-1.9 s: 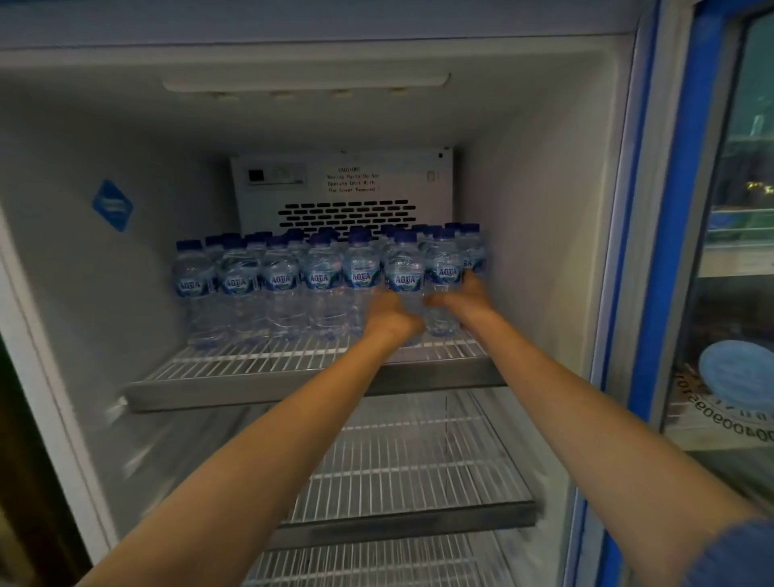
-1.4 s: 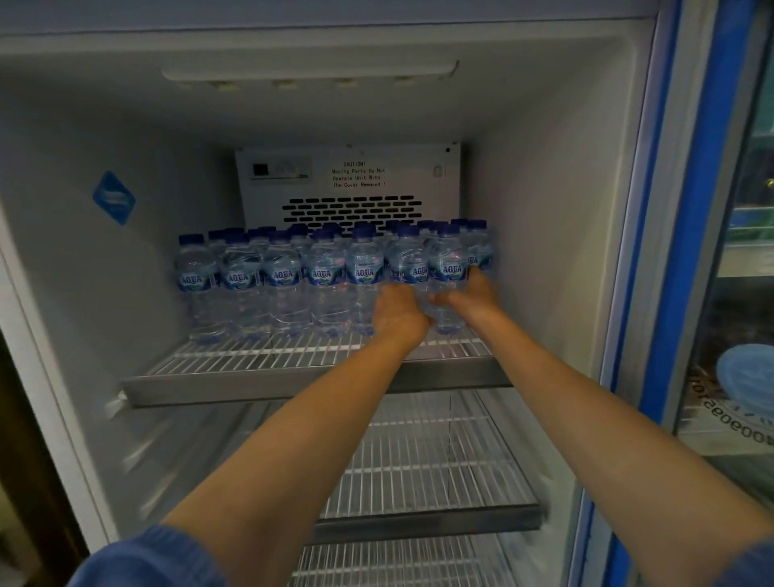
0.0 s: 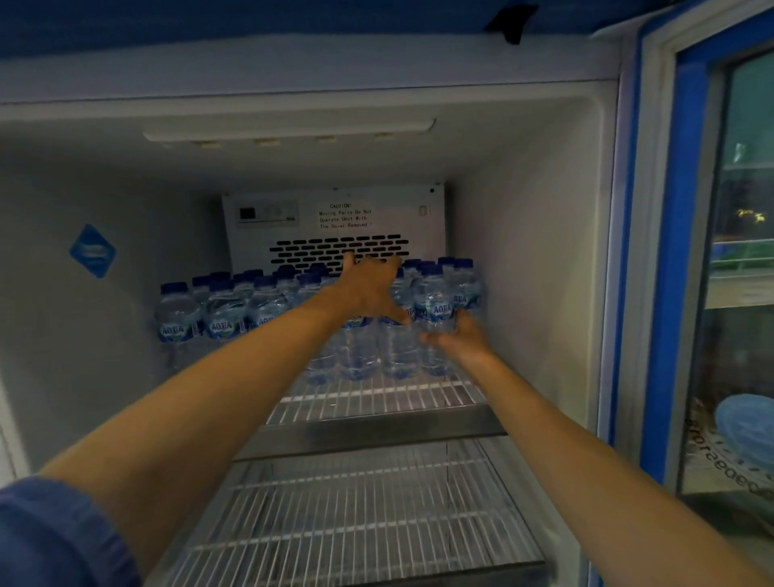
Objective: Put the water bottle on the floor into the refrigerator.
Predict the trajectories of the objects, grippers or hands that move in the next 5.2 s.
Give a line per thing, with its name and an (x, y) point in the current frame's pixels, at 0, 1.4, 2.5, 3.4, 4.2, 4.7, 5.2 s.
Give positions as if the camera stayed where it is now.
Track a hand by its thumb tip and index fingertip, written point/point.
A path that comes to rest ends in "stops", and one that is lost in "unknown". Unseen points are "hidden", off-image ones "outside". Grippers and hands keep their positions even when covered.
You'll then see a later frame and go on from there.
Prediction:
small blue-capped water bottle: hidden hidden outside outside (428, 339) (475, 319) (474, 316)
left hand: (413, 320)/(396, 264) outside outside outside (359, 431)/(370, 385) (443, 419)/(454, 403) (443, 420)/(454, 407)
right hand: (416, 335)/(438, 311) outside outside outside (383, 357)/(415, 346) (444, 327)/(465, 329) (463, 348)/(492, 333)

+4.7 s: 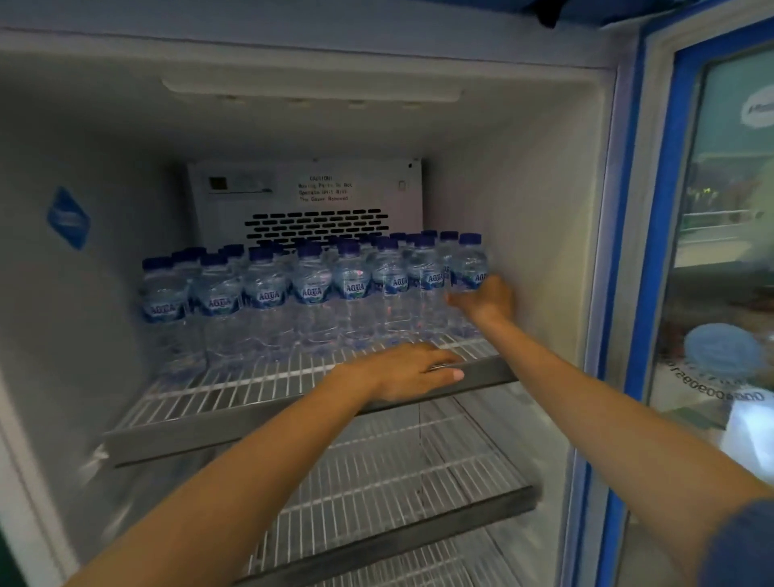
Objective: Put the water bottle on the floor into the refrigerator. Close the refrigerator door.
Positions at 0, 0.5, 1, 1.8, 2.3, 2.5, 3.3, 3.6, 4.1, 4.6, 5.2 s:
blue-framed glass refrigerator door: (701, 351) (701, 351) (701, 351) (701, 351) (701, 351) (701, 351) outside outside outside (500, 493) (423, 410)
left hand: (460, 373)/(461, 361) (460, 374)/(461, 365) (462, 373)/(460, 360) (529, 562)/(543, 519) unknown
right hand: (442, 294)/(459, 296) (457, 313)/(479, 298) (451, 316)/(476, 300) (594, 561)/(599, 535) unknown

